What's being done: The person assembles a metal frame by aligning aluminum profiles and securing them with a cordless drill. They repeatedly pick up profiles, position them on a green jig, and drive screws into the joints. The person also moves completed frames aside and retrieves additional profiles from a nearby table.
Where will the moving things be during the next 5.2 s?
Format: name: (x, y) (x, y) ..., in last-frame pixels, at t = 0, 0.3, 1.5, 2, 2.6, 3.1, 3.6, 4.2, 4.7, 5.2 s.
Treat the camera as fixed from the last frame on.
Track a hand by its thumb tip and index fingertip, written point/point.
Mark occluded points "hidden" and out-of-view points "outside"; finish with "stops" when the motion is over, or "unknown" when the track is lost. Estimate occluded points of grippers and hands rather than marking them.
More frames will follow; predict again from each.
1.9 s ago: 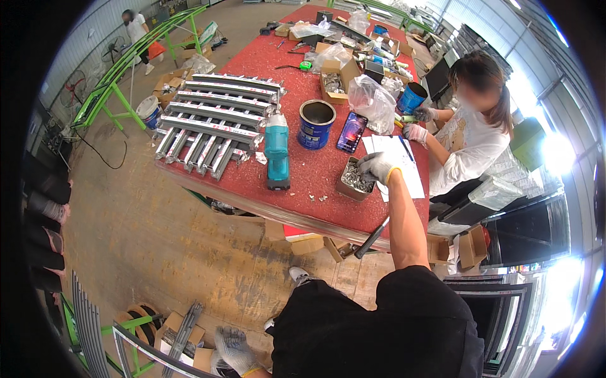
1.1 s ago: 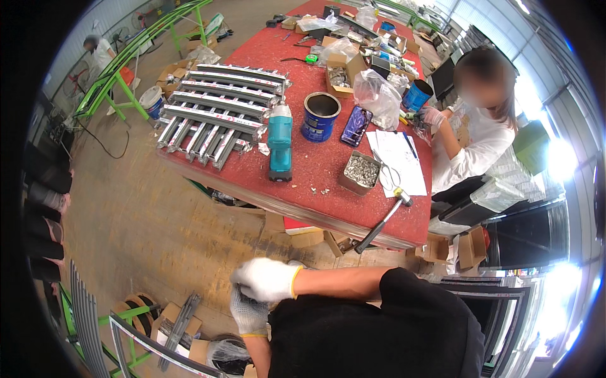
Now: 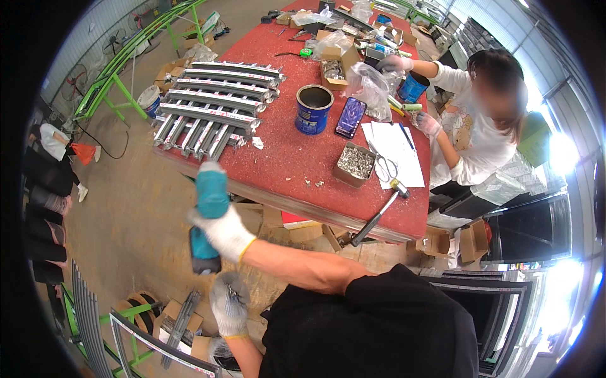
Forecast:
teal cordless drill: (209, 213) (179, 243) (224, 304) (234, 313) (243, 318) (235, 305) (222, 317) (215, 316) (213, 316) (222, 309)
gray aluminum window frame: (159, 357) (159, 357) (159, 357) (159, 357) (159, 357) (159, 357) outside outside outside outside
handful of small screws: (233, 294) (231, 307) (227, 351) (225, 350) (228, 357) (233, 359) (238, 368) (239, 363) (236, 363) (232, 366)
left hand: (214, 278)/(229, 281) (196, 285)/(210, 283) (210, 350)/(209, 341) (200, 349)/(204, 341) (212, 358)/(217, 355) (215, 358)/(219, 350) (225, 373)/(226, 367) (223, 365)/(225, 363) (220, 365)/(222, 360) (217, 367)/(219, 364)
right hand: (190, 213)/(198, 206) (160, 251)/(168, 249) (238, 319)/(231, 306) (249, 324)/(240, 312) (261, 324)/(248, 317) (257, 311)/(243, 308) (238, 326)/(221, 318) (233, 318)/(225, 315) (234, 316)/(221, 313) (240, 312)/(223, 306)

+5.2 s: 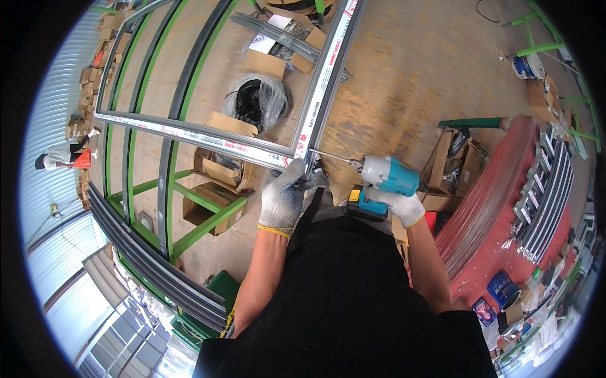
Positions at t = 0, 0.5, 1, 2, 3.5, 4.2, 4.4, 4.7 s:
teal cordless drill: (386, 182) (385, 182) (408, 185) (381, 174) (417, 219) (331, 265) (321, 261) (310, 248)
gray aluminum window frame: (213, 66) (211, 66) (220, 62) (220, 65) (245, 47) stops
handful of small screws: (303, 184) (301, 185) (294, 179) (296, 180) (294, 191) (274, 168) (277, 156) (267, 140)
left hand: (299, 159)/(299, 156) (299, 159)/(301, 156) (288, 157)/(290, 156) (290, 157)/(289, 157) (307, 173)/(319, 176) (292, 162)/(305, 166) (287, 143)/(305, 145) (278, 129)/(293, 129)
right hand: (370, 192)/(373, 162) (369, 193)/(372, 162) (391, 194)/(397, 170) (367, 187)/(368, 165) (401, 216)/(412, 206) (311, 253)/(332, 247) (303, 246)/(322, 243) (297, 239)/(312, 232)

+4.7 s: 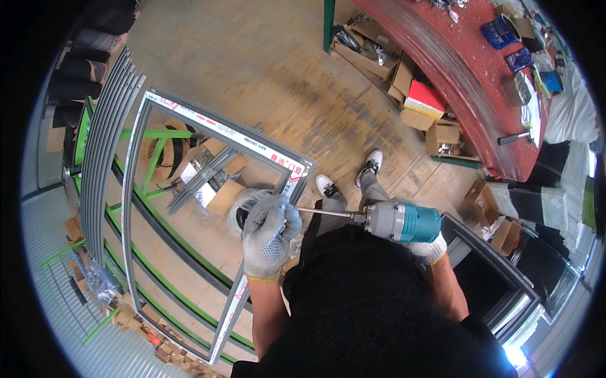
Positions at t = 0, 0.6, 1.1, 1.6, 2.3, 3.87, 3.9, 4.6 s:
teal cordless drill: (401, 222) (394, 232) (363, 229) (351, 240) (332, 237) (372, 230) (375, 230) (378, 229)
gray aluminum window frame: (199, 217) (199, 217) (189, 216) (191, 214) (191, 216) (206, 205) (206, 205) (205, 200)
handful of small screws: (283, 227) (258, 208) (242, 196) hidden hidden (269, 179) (269, 179) hidden
left hand: (276, 214)/(282, 200) (289, 225)/(296, 219) (232, 164)/(242, 176) (256, 151)/(260, 154) (265, 140)/(267, 146) (251, 144)/(264, 156) (251, 145)/(266, 155) (293, 154)/(287, 169)
right hand: (388, 230)/(387, 214) (386, 237)/(383, 219) (361, 234)/(353, 211) (349, 241)/(342, 220) (332, 232)/(328, 221) (361, 238)/(359, 213) (363, 239)/(361, 213) (366, 241)/(363, 212)

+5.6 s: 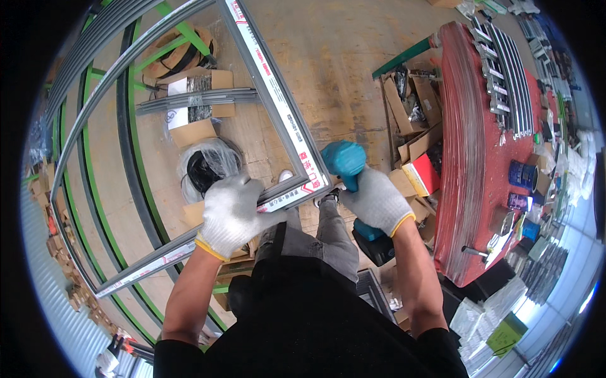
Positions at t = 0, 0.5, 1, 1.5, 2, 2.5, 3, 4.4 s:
teal cordless drill: (352, 180) (386, 172) (397, 166) (383, 169) (358, 171) (349, 171) (384, 141) (246, 160)
gray aluminum window frame: (175, 142) (172, 148) (161, 150) (157, 150) (150, 161) (150, 183) (147, 181) (115, 187)
handful of small screws: hidden hidden (314, 211) (307, 215) (292, 237) (290, 240) (270, 247) hidden
left hand: (278, 214)/(257, 197) (262, 239)/(265, 240) (293, 202)/(294, 195) (286, 206)/(287, 203) (272, 222)/(273, 221) (269, 225)/(272, 223) (252, 237)/(258, 235) (236, 251)/(233, 246)
right hand: (350, 192)/(359, 181) (374, 183)/(378, 175) (387, 187)/(376, 164) (374, 192)/(363, 173) (355, 173)/(341, 160) (343, 175)/(328, 166) (378, 157)/(374, 143) (257, 182)/(246, 128)

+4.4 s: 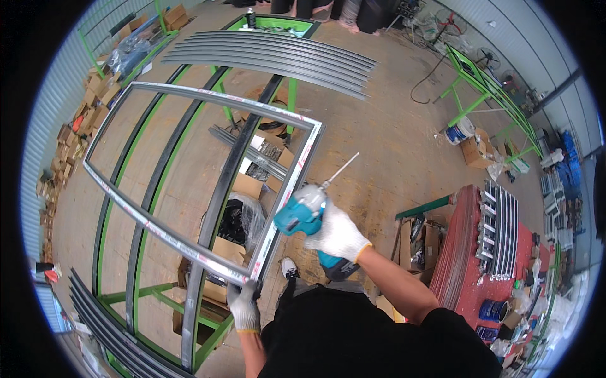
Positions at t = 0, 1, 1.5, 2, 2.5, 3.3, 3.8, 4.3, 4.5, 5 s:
teal cordless drill: (308, 222) (394, 187) (392, 157) (358, 136) (343, 142) (342, 142) (324, 181) (324, 177) (318, 170) (325, 178)
gray aluminum window frame: (194, 165) (227, 160) (227, 160) (227, 160) (231, 169) (234, 188) (215, 197) stops
handful of small screws: hidden hidden (345, 186) (338, 186) (327, 194) (330, 199) (313, 232) stops
left hand: (250, 280)/(246, 276) (298, 190)/(307, 195) (321, 172)/(329, 172) (320, 176)/(324, 177) (311, 187)/(311, 190) (313, 194)/(312, 197) (293, 230)/(299, 227) (293, 230)/(299, 227) (292, 233)/(299, 229) (295, 234)/(301, 232)
right hand: (308, 238)/(317, 203) (385, 200)/(380, 185) (392, 174)/(381, 160) (364, 146)/(345, 139) (350, 150)/(336, 151) (347, 152)/(328, 150) (341, 185)/(332, 186) (339, 182)/(330, 182) (335, 174)/(328, 176) (338, 181)/(326, 180)

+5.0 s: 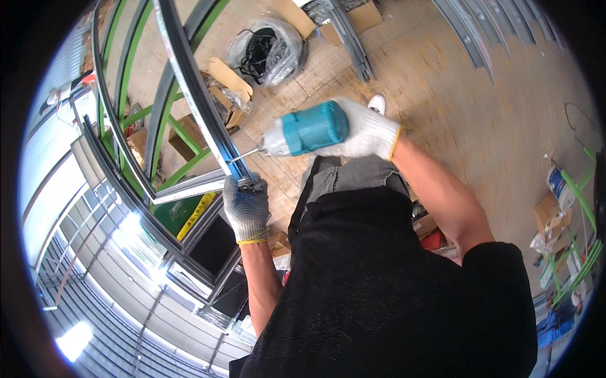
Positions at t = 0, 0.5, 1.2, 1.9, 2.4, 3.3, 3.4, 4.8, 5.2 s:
teal cordless drill: (306, 130) (340, 137) (345, 133) (345, 141) (348, 135) (352, 130) (353, 129) (394, 183) (341, 253)
gray aluminum window frame: (156, 109) (153, 127) (145, 133) (146, 129) (149, 123) (149, 128) (149, 129) (121, 144) (121, 144)
handful of small screws: (246, 184) (266, 190) hidden hidden hidden hidden hidden hidden hidden
left hand: (226, 177)/(238, 175) (244, 181)/(254, 175) (246, 175)/(255, 167) (243, 176)/(253, 173) (244, 175)/(254, 168) (243, 174)/(254, 169) (243, 174)/(254, 169) (238, 208)/(254, 199) (217, 224)/(230, 220)
right hand: (316, 152)/(309, 132) (334, 168)/(315, 137) (339, 152)/(320, 142) (337, 163)/(320, 149) (339, 159)/(324, 143) (346, 146)/(326, 134) (348, 143)/(327, 130) (372, 181)/(379, 165) (323, 237)/(328, 232)

